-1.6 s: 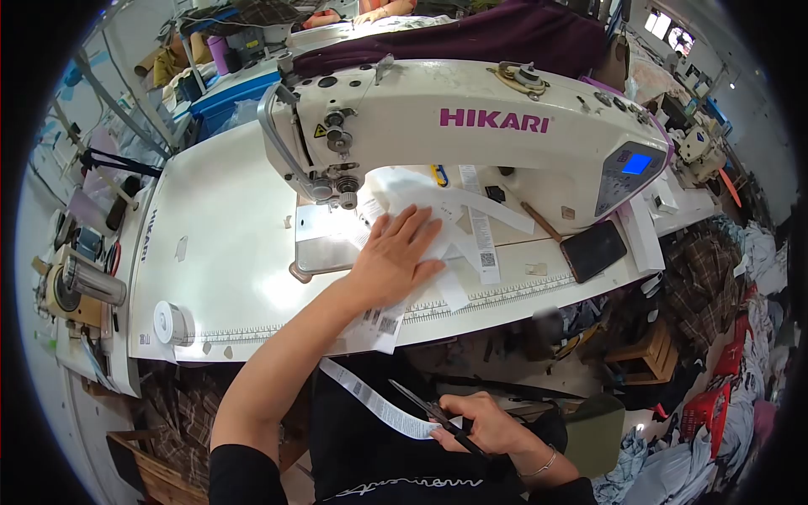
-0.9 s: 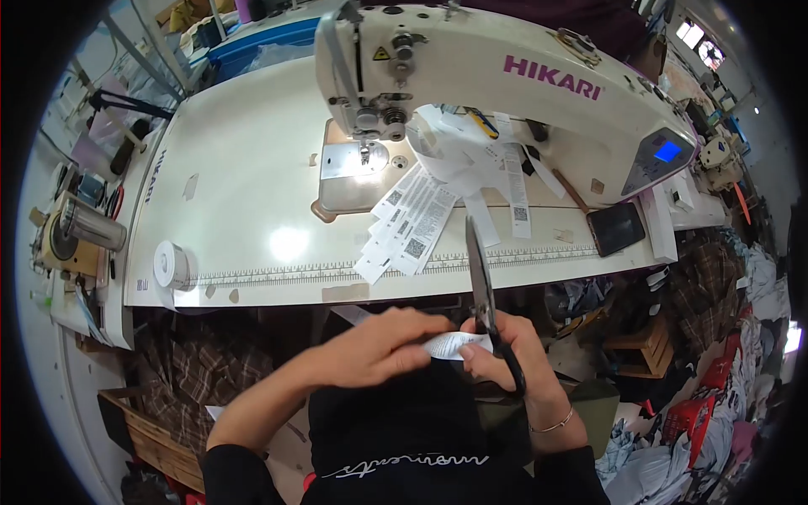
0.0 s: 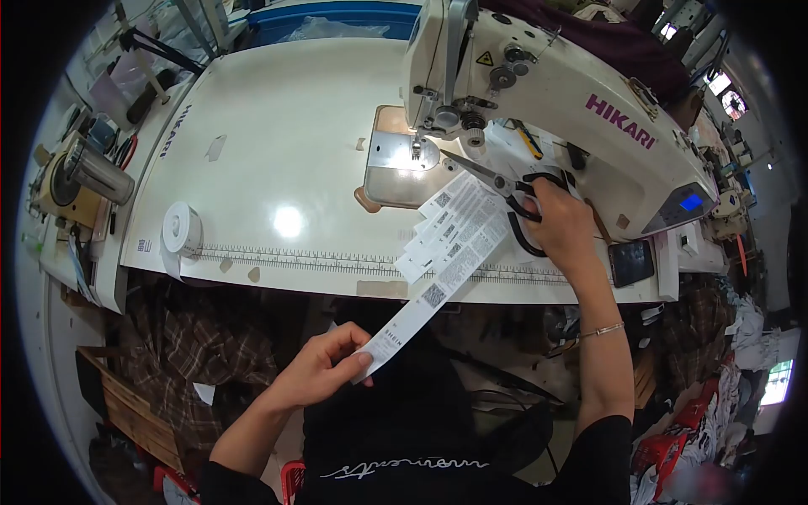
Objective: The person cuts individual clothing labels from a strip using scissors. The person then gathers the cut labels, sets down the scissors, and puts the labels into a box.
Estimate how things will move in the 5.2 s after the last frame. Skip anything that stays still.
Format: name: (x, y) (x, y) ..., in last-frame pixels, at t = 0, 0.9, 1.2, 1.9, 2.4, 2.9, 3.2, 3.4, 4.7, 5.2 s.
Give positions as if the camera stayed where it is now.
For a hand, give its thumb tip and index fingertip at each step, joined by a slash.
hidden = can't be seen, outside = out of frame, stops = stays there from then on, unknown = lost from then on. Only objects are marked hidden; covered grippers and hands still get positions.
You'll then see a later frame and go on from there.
black-handled scissors: (505, 188) (504, 170) (545, 192) (463, 353) (463, 348) (468, 332) (515, 244) (522, 198) (453, 350) (518, 230)
long white printed label strip: (427, 303) (452, 297) (429, 294) (413, 302) (409, 307) (429, 355) (438, 322) (425, 312) (392, 336) (427, 315)
left hand: (372, 359)/(374, 360) (431, 332)/(433, 335) (409, 313)/(416, 318) (403, 304)/(412, 300) (404, 305)/(413, 297) (428, 353)/(428, 349) (398, 358)/(400, 358) (398, 342)/(400, 348) (396, 333)/(400, 343) (381, 358)/(379, 367)
right hand: (529, 208)/(539, 202) (519, 188)/(529, 183) (558, 210)/(570, 204) (464, 386)/(464, 370) (455, 384)/(464, 365) (453, 367)/(459, 361) (517, 276)/(527, 265) (536, 218)/(550, 213) (445, 382)/(460, 371) (527, 254)/(539, 243)

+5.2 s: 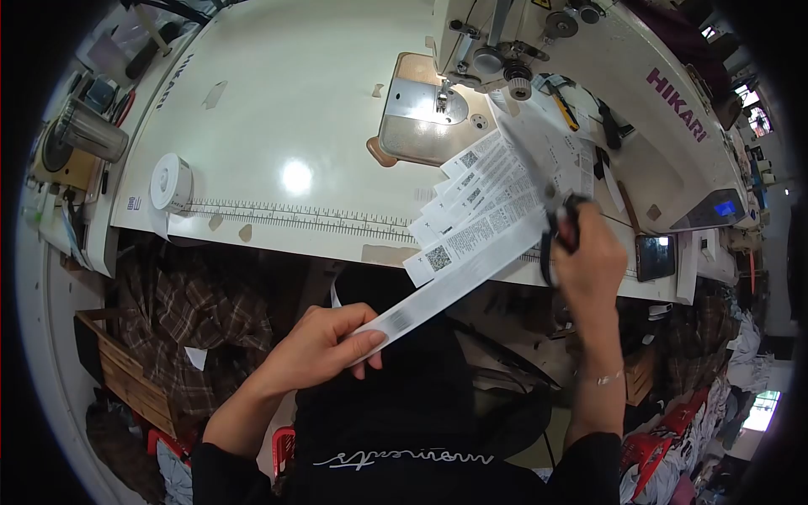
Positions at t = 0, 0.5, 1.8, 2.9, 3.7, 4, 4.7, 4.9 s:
black-handled scissors: (552, 205) (490, 355) (539, 232) (473, 372) (461, 366) (451, 361) (500, 285) (557, 176)
long white printed label strip: (442, 290) (416, 279) (441, 308) (409, 310) (390, 323) (374, 350) (430, 340) (423, 319)
left hand: (385, 337)/(382, 346) (393, 298)/(397, 309) (388, 342)/(389, 351) (400, 326)/(396, 302) (403, 329)/(393, 292) (389, 354)/(380, 322) (401, 369)/(395, 335) (393, 351)/(395, 350)
right hand: (557, 232)/(574, 223) (484, 398)/(492, 373) (539, 259)/(550, 240) (466, 411)/(482, 383) (446, 398)/(467, 374) (444, 397)/(460, 375) (492, 317)/(504, 309) (561, 212)/(577, 200)

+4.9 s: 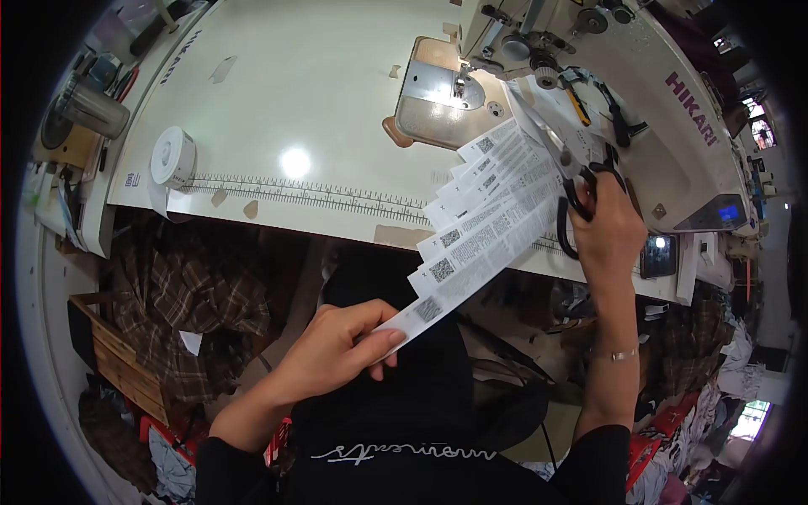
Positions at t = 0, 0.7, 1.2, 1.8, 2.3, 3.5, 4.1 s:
black-handled scissors: (572, 168) (491, 359) (473, 357) (473, 344) (544, 239) (473, 355) (481, 336)
long white printed label strip: (436, 304) (423, 296) (411, 317) (416, 341) (449, 308) (417, 313) (440, 358)
left hand: (404, 337)/(405, 336) (406, 309)/(409, 298) (412, 315)/(413, 309) (415, 342)/(412, 329) (402, 348)/(402, 344) (424, 311)/(421, 311) (444, 364)/(435, 346)
right hand: (573, 204)/(591, 193) (488, 400)/(503, 376) (460, 397)/(480, 365) (457, 381)/(470, 362) (540, 276)/(550, 259) (459, 391)/(482, 363) (459, 375)/(472, 356)

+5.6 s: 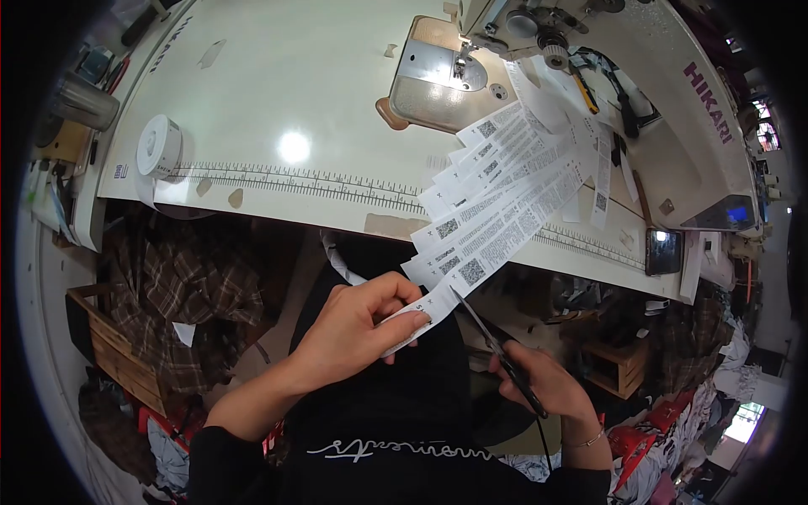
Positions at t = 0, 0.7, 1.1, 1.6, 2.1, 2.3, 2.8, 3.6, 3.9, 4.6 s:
black-handled scissors: (500, 353) (484, 348) (485, 348) (481, 315) (590, 175) (569, 311) (484, 367) (491, 345) (480, 332) (628, 239)
long white printed label strip: (433, 307) (423, 303) (422, 306) (451, 345) (442, 307) (427, 304) (418, 325) (423, 369) (437, 367) (413, 308)
left hand: (421, 315)/(417, 313) (414, 304)/(427, 288) (414, 304)/(427, 285) (444, 351)/(441, 340) (420, 324)/(420, 322) (413, 312)/(412, 313) (424, 319)/(416, 316) (444, 357)/(433, 348) (447, 361)/(435, 346) (362, 340)/(365, 320)
right hand: (493, 389)/(500, 368) (475, 385)/(484, 360) (469, 385)/(486, 362) (460, 349)/(476, 342) (591, 200)/(609, 194) (546, 319)/(560, 308) (470, 407)/(494, 374) (466, 391)/(478, 369) (455, 367)/(469, 356) (586, 259)/(579, 267)

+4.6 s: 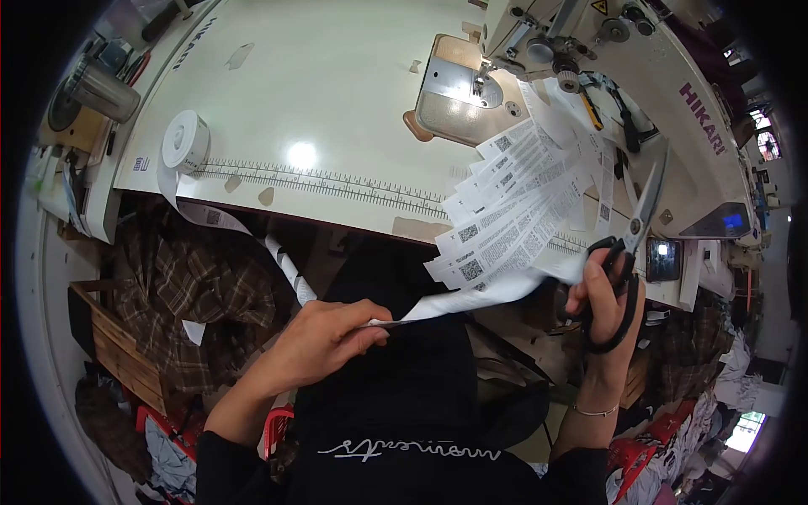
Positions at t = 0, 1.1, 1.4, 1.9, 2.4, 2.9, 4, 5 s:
black-handled scissors: (630, 242) (602, 267) (603, 253) (566, 185) (593, 208) (500, 364) (485, 324) (357, 176)
long white printed label strip: (436, 306) (435, 369) (460, 320) (448, 301) (446, 284) (441, 287) (450, 346) (308, 227)
left hand: (385, 336)/(387, 318) (408, 394)/(428, 364) (432, 359)/(432, 356) (425, 328)/(423, 334) (430, 302)/(428, 314) (432, 299)/(434, 307) (449, 353)/(445, 340) (293, 254)/(309, 268)
right hand: (592, 261)/(586, 269) (515, 286)/(538, 278) (541, 249)/(565, 251) (566, 203)/(580, 193) (598, 222)/(614, 207) (492, 403)/(501, 373) (458, 359)/(468, 352) (327, 238)/(343, 200)

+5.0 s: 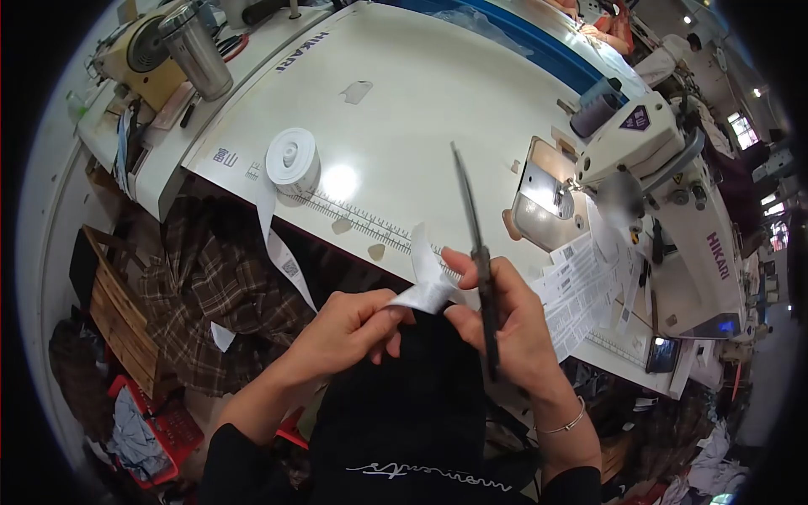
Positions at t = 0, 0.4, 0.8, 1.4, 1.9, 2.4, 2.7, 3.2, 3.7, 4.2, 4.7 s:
black-handled scissors: (482, 268) (469, 260) (433, 254) (551, 142) (414, 236) (415, 240) (440, 206) (435, 156) (460, 339) (417, 343) (400, 349)
long white printed label strip: (423, 294) (414, 305) (421, 310) (403, 245) (378, 269) (392, 312) (393, 298) (390, 254) (394, 248) (384, 250) (364, 251)
left hand: (399, 313)/(406, 326) (360, 306)/(369, 278) (400, 299)/(425, 279) (357, 286)/(374, 277) (350, 269)/(369, 265) (369, 306)/(396, 286) (356, 312)/(358, 313) (367, 289)/(367, 302) (361, 270)/(370, 283) (351, 266)/(366, 271) (330, 266)/(345, 265)
right hand: (449, 312)/(462, 282) (457, 296)/(466, 282) (437, 289)/(440, 274) (514, 157)/(515, 150) (399, 292)/(411, 265) (413, 290)/(421, 265) (451, 253)/(453, 227) (463, 186)/(465, 161) (455, 388)/(456, 374) (409, 383)/(416, 368) (394, 388)/(407, 373)

